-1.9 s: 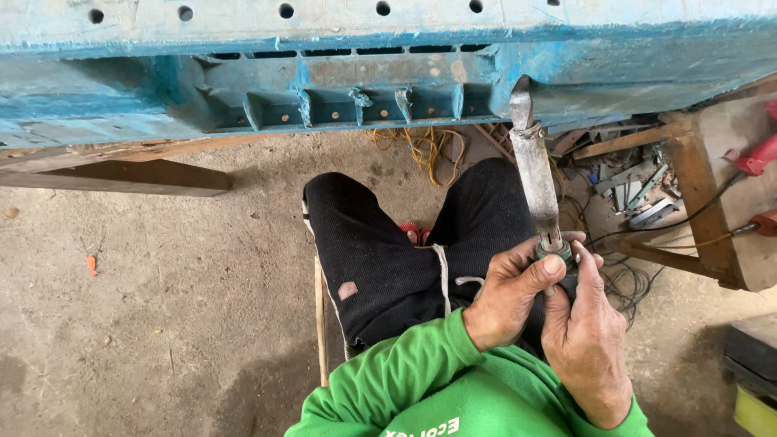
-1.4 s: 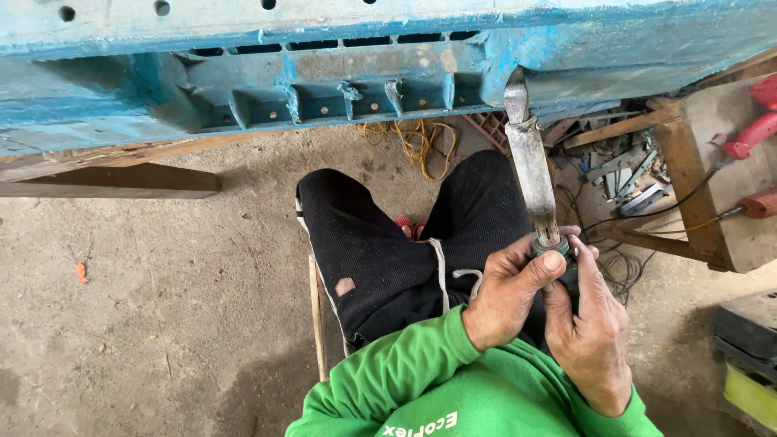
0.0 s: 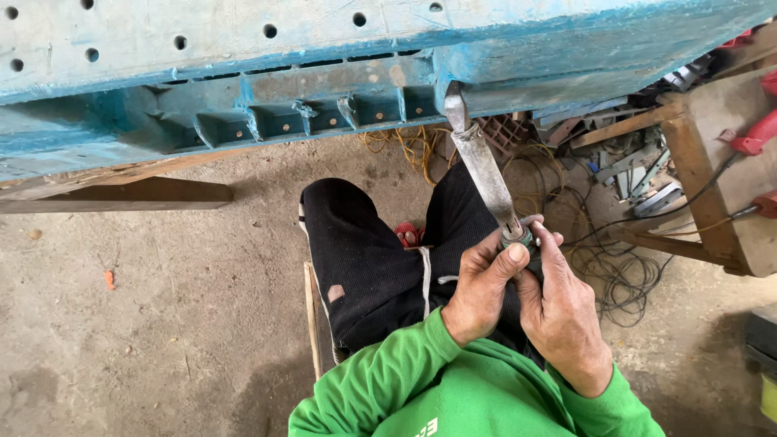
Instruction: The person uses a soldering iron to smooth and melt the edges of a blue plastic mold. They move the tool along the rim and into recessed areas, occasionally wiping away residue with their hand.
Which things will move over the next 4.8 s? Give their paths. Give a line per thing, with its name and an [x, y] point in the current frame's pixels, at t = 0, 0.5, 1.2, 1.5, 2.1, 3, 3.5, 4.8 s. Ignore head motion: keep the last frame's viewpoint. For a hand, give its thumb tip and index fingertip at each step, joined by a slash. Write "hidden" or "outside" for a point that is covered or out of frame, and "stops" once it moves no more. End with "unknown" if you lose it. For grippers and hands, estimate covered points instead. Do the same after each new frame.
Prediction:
soldering iron with green handle: [494, 192] [499, 200] [516, 189] [522, 187] [527, 187] [523, 187] [530, 172] [542, 188]
left hand: [521, 248]/[539, 221] [531, 260]/[543, 232] [545, 245]/[559, 216] [550, 243]/[566, 215] [557, 241]/[570, 210] [555, 243]/[564, 213] [562, 219]/[569, 177] [571, 237]/[584, 210]
right hand: [518, 266]/[541, 224] [527, 274]/[546, 236] [538, 256]/[558, 218] [545, 254]/[565, 215] [551, 250]/[569, 210] [552, 246]/[568, 213] [559, 220]/[569, 186] [567, 240]/[582, 207]

